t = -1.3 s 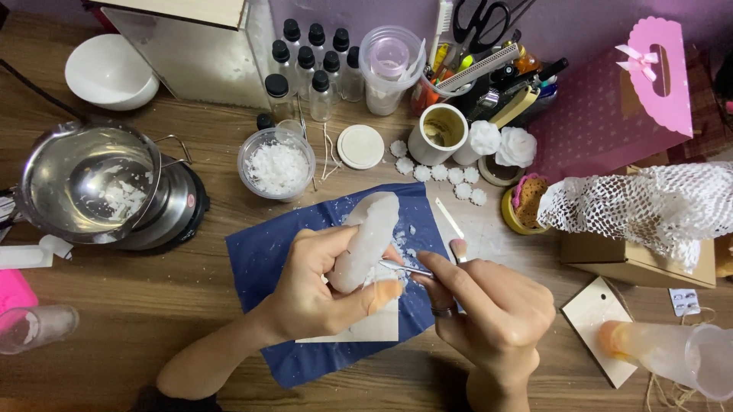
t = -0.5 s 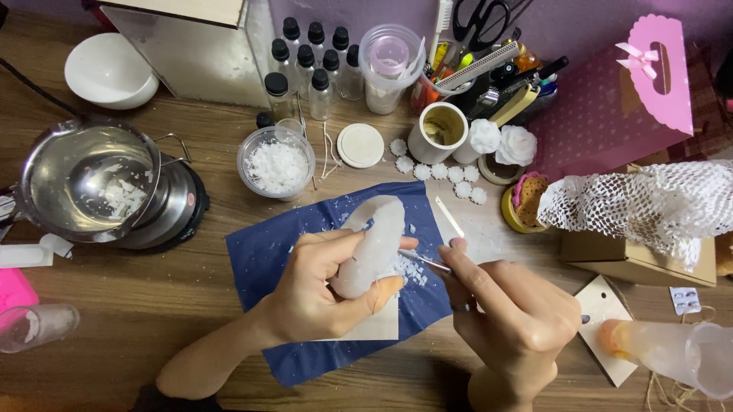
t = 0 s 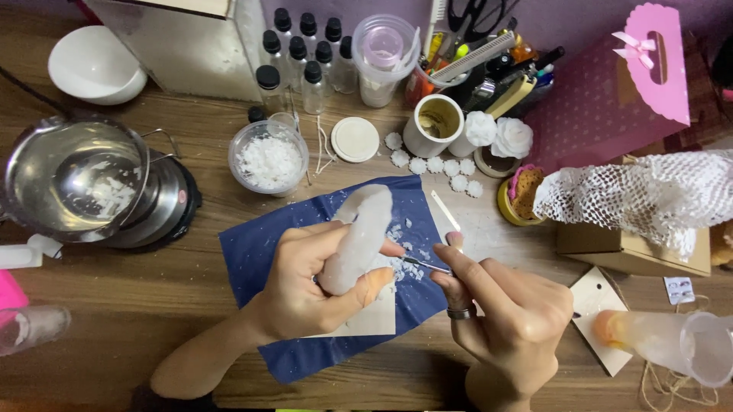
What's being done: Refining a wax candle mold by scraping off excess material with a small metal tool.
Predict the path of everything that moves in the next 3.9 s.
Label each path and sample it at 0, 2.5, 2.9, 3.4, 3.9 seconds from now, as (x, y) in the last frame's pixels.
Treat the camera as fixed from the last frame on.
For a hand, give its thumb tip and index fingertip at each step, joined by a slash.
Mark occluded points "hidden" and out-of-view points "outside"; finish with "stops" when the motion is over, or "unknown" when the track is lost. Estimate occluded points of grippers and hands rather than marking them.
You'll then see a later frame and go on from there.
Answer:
translucent white wax ring: (359, 238) (366, 229) (380, 234) (366, 227) (380, 275)
small metal scraping tool: (444, 271) hidden (458, 280) (443, 288) (453, 324)
left hand: (390, 273)/(394, 257) (401, 286)/(361, 281) (419, 309)/(369, 291) (406, 297)/(362, 274) (401, 326)/(341, 308)

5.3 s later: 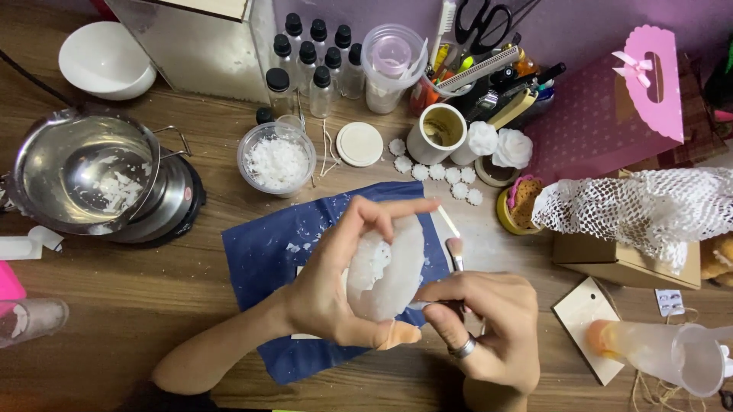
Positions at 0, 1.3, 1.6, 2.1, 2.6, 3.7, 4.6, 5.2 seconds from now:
translucent white wax ring: (386, 265) (397, 223) (397, 221) (381, 234) (383, 216) (373, 227) (368, 233) (374, 224)
small metal scraping tool: (444, 306) (463, 282) (459, 285) (472, 285) (466, 289) (469, 292) (476, 287) (464, 287)
left hand: (413, 335)/(386, 244) (406, 283)/(380, 259) (410, 291)/(392, 246) (420, 292)/(387, 238) (420, 306)/(389, 244) (428, 311)/(403, 237) (431, 308)/(372, 276) (426, 306)/(381, 274)
right hand: (425, 308)/(421, 309) (418, 266)/(415, 266) (420, 276)/(407, 269) (442, 273)/(411, 265) (425, 289)/(407, 274) (423, 291)/(412, 287) (429, 280)/(415, 277) (429, 288)/(405, 284)

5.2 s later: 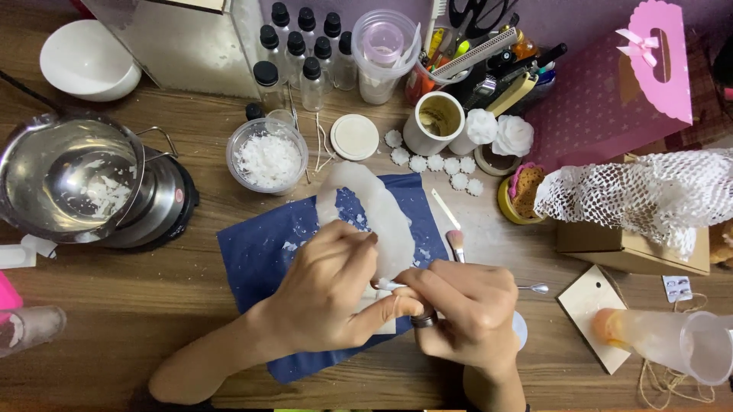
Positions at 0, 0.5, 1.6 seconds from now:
right hand: (426, 289)/(401, 285) (436, 291)/(415, 280) (440, 296)/(407, 266)

